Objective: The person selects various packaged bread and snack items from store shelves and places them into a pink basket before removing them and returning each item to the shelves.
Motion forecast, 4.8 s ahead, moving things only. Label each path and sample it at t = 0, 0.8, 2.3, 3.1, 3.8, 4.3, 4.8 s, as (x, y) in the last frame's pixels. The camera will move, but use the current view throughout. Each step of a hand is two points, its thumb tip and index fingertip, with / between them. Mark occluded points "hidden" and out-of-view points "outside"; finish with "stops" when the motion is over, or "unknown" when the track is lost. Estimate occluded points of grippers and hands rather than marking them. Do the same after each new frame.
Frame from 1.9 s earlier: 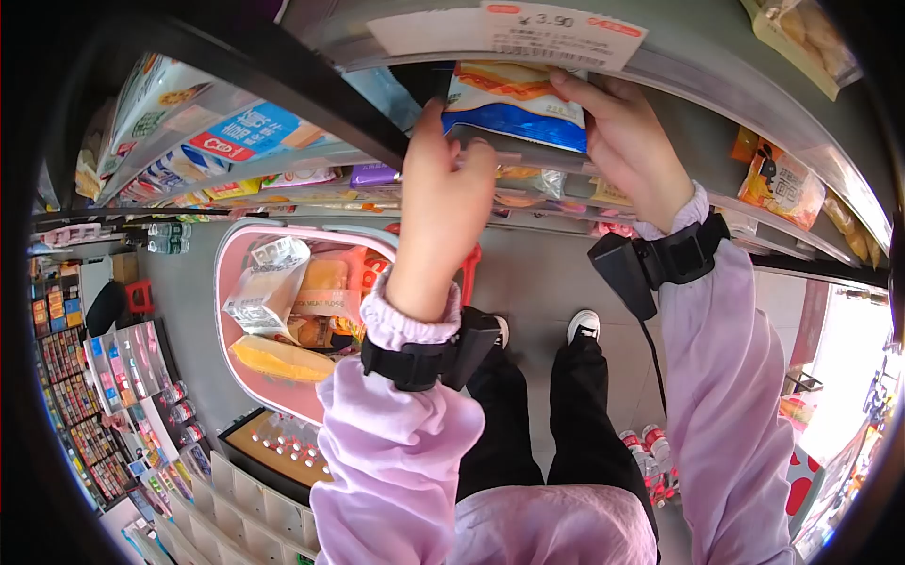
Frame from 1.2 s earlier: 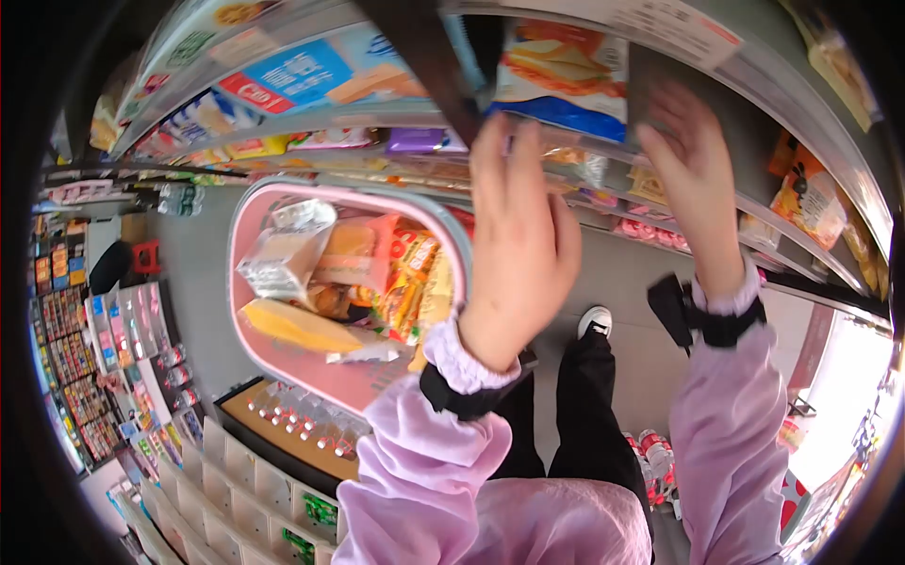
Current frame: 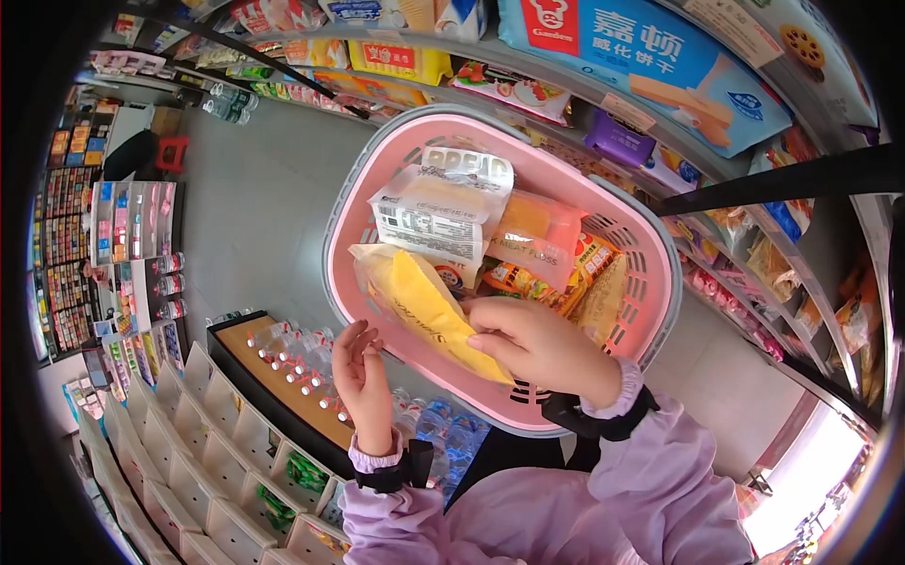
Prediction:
yellow Showbos bread bag: (427, 311) (741, 383) (868, 387) (867, 358) (864, 370) stops
left hand: (369, 347)/(362, 324) (733, 413)/(725, 365) (879, 366)/(883, 353) (863, 353)/(867, 347) (858, 367)/(862, 365) (857, 367)/(862, 366) (823, 406)/(835, 400)
right hand: (475, 343)/(482, 333) (767, 424)/(766, 408) (870, 401)/(870, 390) (862, 388)/(870, 381) (861, 389)/(863, 384) (864, 390)/(871, 386) (850, 405)/(859, 404)

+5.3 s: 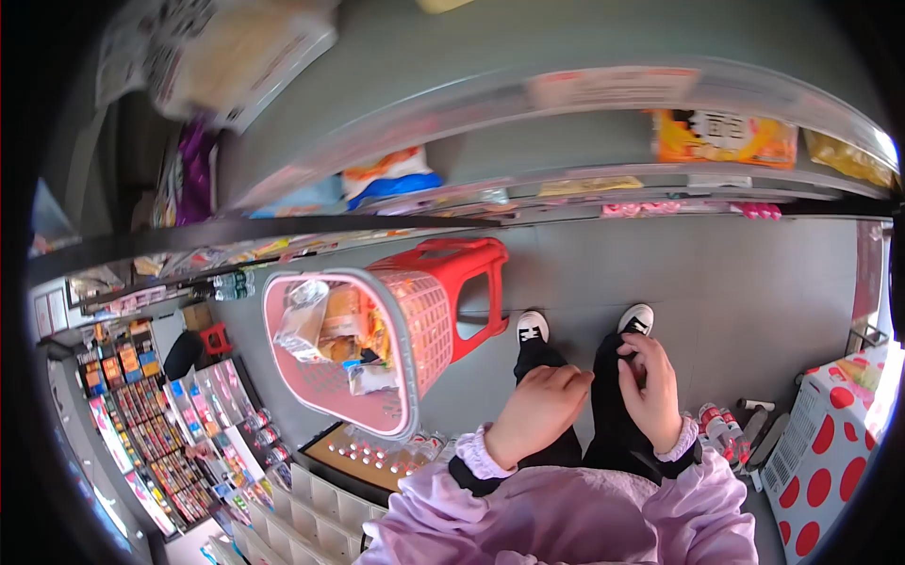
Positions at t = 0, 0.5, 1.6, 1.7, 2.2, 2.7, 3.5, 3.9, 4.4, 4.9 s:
white toast bag with cartoon cow: (301, 318) (301, 318) (278, 345) (296, 364) (349, 377) (215, 158) (185, 102) (204, 91) (192, 153) (192, 153)
left hand: (582, 398)/(589, 377) (330, 372)/(328, 362) (285, 382)/(292, 386) (301, 397)/(308, 390) (305, 416)/(302, 408) (191, 247)/(194, 237) (135, 178)/(139, 162) (178, 192)/(182, 184) (227, 294)/(171, 260) (332, 390)/(327, 377)
right hand: (626, 365)/(629, 339) (367, 389)/(353, 366) (279, 378)/(286, 373) (278, 402)/(286, 396) (403, 450)/(412, 431) (281, 199)/(298, 184) (259, 52)/(286, 30) (303, 88)/(311, 70) (260, 160)/(235, 104) (357, 388)/(340, 370)

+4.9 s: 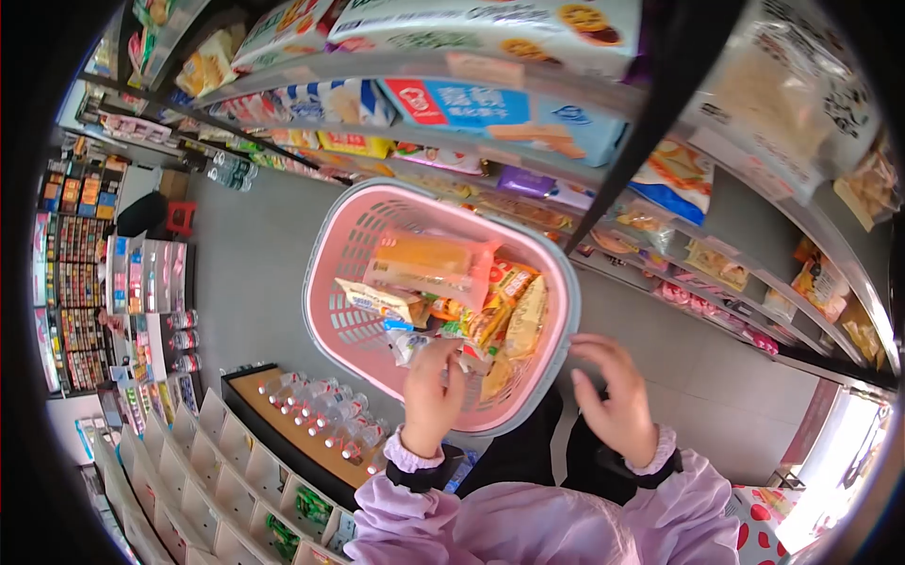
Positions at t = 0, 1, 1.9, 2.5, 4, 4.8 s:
cream Brutto mini bread bag: (382, 301) (353, 314) (785, 474) (810, 501) hidden hidden
left hand: (452, 362)/(457, 344) (338, 337)/(330, 319) (753, 467)/(756, 460) (791, 518)/(794, 509) unknown
right hand: (579, 376)/(576, 350) (377, 356)/(372, 338) (817, 491)/(820, 470) (803, 538)/(808, 514) unknown

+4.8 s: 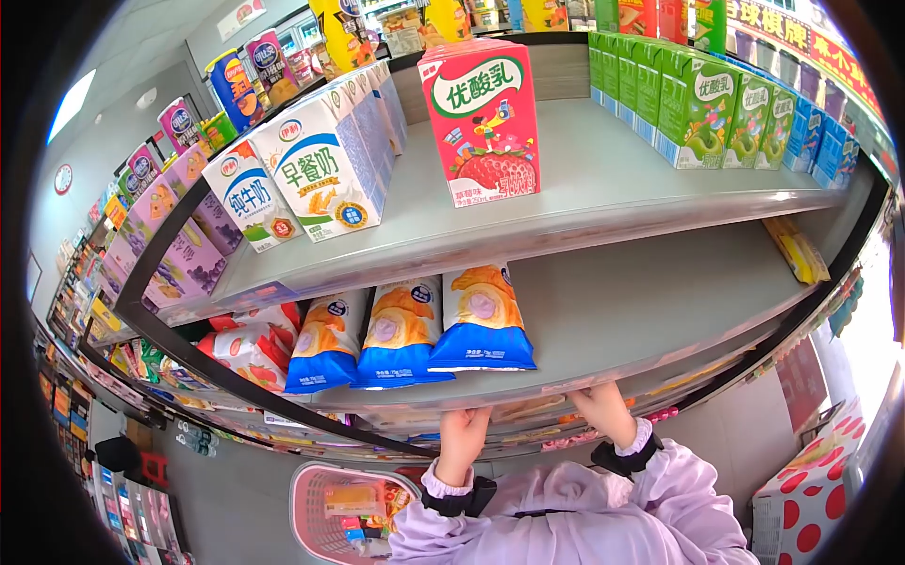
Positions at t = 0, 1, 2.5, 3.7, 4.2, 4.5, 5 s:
long pink bread packet: hidden hidden hidden (342, 505) (380, 524) (473, 526) (660, 462)
left hand: (491, 401)/(489, 385) (477, 450)/(475, 433) (455, 559)/(454, 547) outside/(349, 561) (346, 542)/(361, 541) (402, 530)/(423, 524) (595, 491)/(601, 482)
right hand: (567, 388)/(566, 374) (586, 446)/(581, 429) outside/(522, 560) (350, 528)/(352, 529) (401, 551)/(404, 548) (532, 559)/(519, 548) (720, 466)/(712, 461)

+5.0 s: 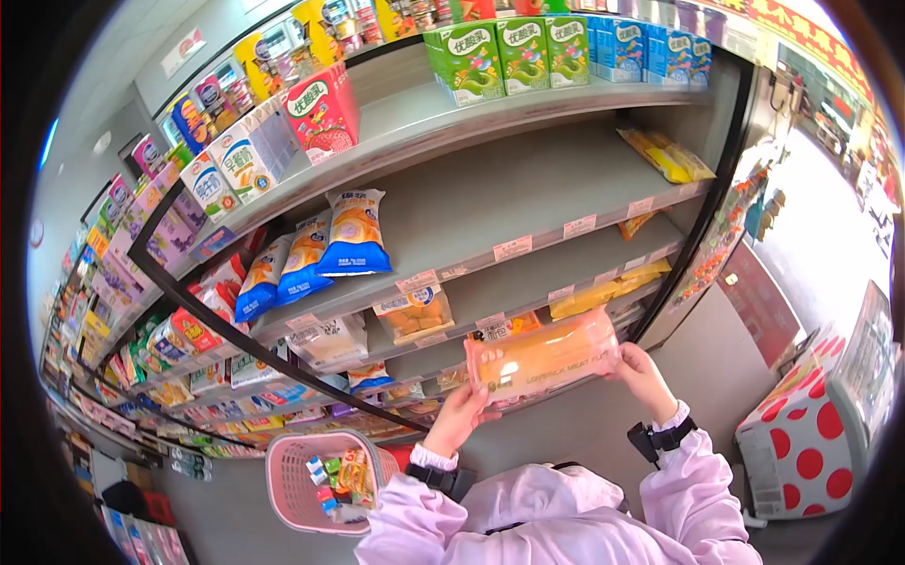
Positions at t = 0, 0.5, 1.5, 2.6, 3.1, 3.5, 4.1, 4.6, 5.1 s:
long pink bread packet: (543, 359) (531, 279) (519, 286) stops
orange burger packet: (352, 473) (352, 473) (352, 473) (355, 472) (318, 466) (306, 466) (553, 434) (642, 417) (655, 305)
left hand: (482, 389)/(492, 384) (477, 295)/(482, 296) (442, 462)/(435, 448) (362, 489)/(362, 492) (312, 480)/(311, 483) (284, 491)/(283, 486) (504, 463)/(501, 461) (602, 431)/(597, 432) (622, 313)/(622, 313)
right hand: (613, 359)/(606, 357) (594, 273)/(594, 269) (550, 429)/(546, 416) (368, 493)/(368, 489) (370, 508)/(369, 501) (369, 498)/(371, 483) (619, 460)/(606, 452) (685, 438)/(674, 427) (700, 317)/(697, 305)

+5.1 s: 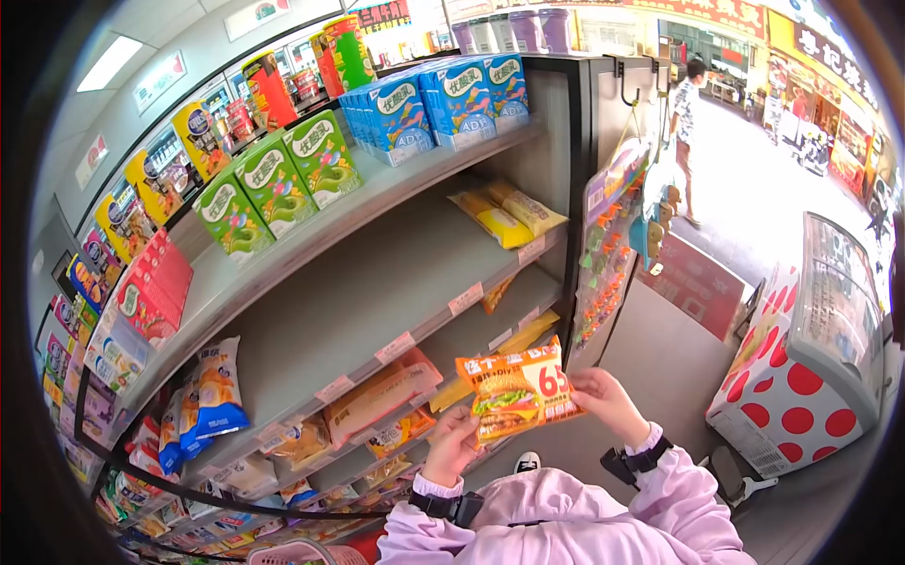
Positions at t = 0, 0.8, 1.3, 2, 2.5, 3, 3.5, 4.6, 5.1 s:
orange burger packet: (519, 391) (516, 311) (521, 302) (516, 294) stops
small white and blue snack packet: outside outside outside outside outside outside outside (382, 564) (483, 526)
left hand: (474, 418)/(475, 417) (492, 314)/(489, 318) (500, 329)/(486, 309) (442, 531)/(435, 516) outside/(367, 556) outside outside outside/(358, 557) (457, 512)/(443, 489)
right hand: (574, 395)/(572, 377) (525, 281)/(536, 258) (532, 332)/(538, 297) (509, 524)/(500, 510) (449, 562)/(445, 549) outside outside outside/(376, 541) (485, 546)/(475, 519)

